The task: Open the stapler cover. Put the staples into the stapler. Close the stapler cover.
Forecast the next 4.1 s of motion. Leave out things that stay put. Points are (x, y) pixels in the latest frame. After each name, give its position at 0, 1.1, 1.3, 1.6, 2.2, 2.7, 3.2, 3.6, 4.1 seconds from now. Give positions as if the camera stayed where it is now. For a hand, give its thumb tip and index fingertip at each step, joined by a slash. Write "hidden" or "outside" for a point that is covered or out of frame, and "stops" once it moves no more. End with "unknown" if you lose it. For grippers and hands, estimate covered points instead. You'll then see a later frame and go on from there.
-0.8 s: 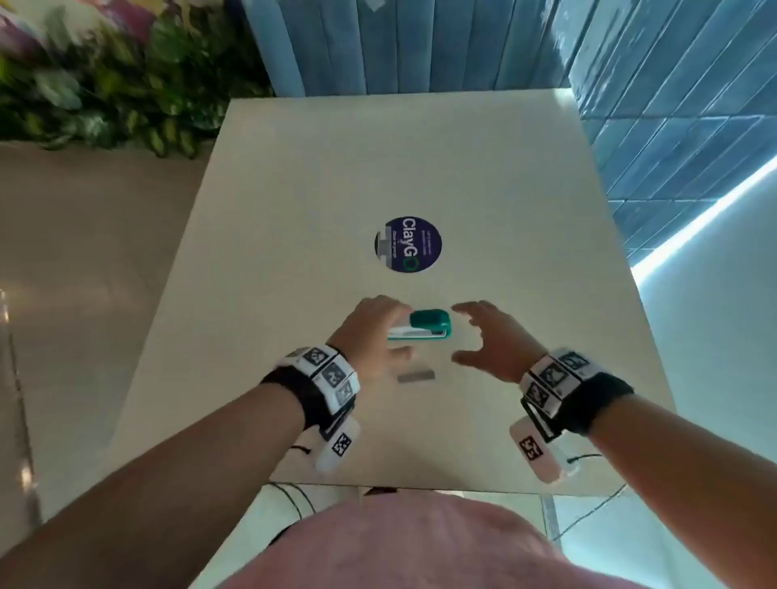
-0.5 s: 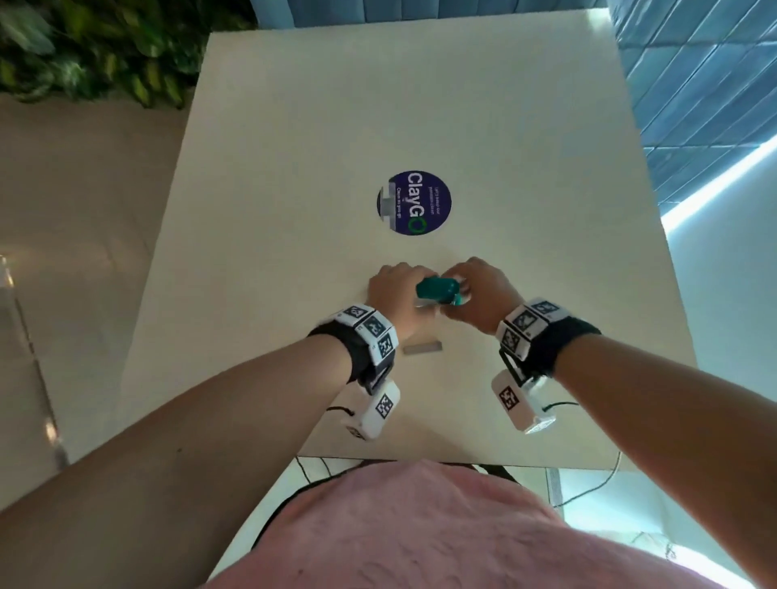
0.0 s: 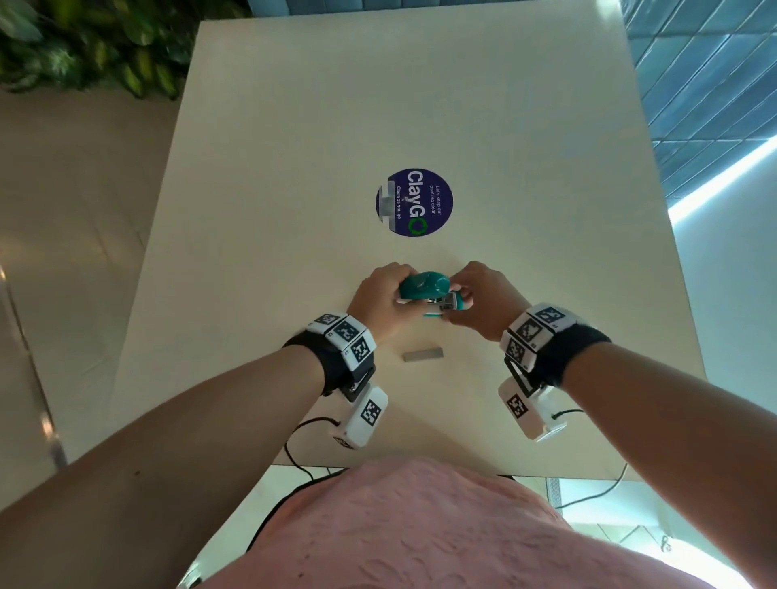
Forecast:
teal and white stapler: (429, 294) (391, 302) (389, 304) (391, 303) (391, 302) (392, 303) (391, 303) (390, 302) (400, 299)
silver strip of staples: (422, 355) (422, 355) (422, 355) (422, 355) (432, 299) (433, 297) (430, 298) hidden hidden
left hand: (422, 303)/(418, 288) (348, 296)/(331, 282) (400, 314)/(395, 283) (405, 306)/(405, 288) (404, 305)/(403, 288) (404, 307)/(403, 289) (403, 307)/(404, 290) (333, 310)/(337, 292) (377, 294)/(380, 262)
right hand: (444, 317)/(442, 292) (445, 315)/(439, 294) (443, 317)/(437, 272) (418, 369)/(410, 343) (423, 308)/(423, 297) (425, 302)/(422, 299) (423, 318)/(418, 290) (433, 318)/(428, 294) (433, 317)/(429, 295)

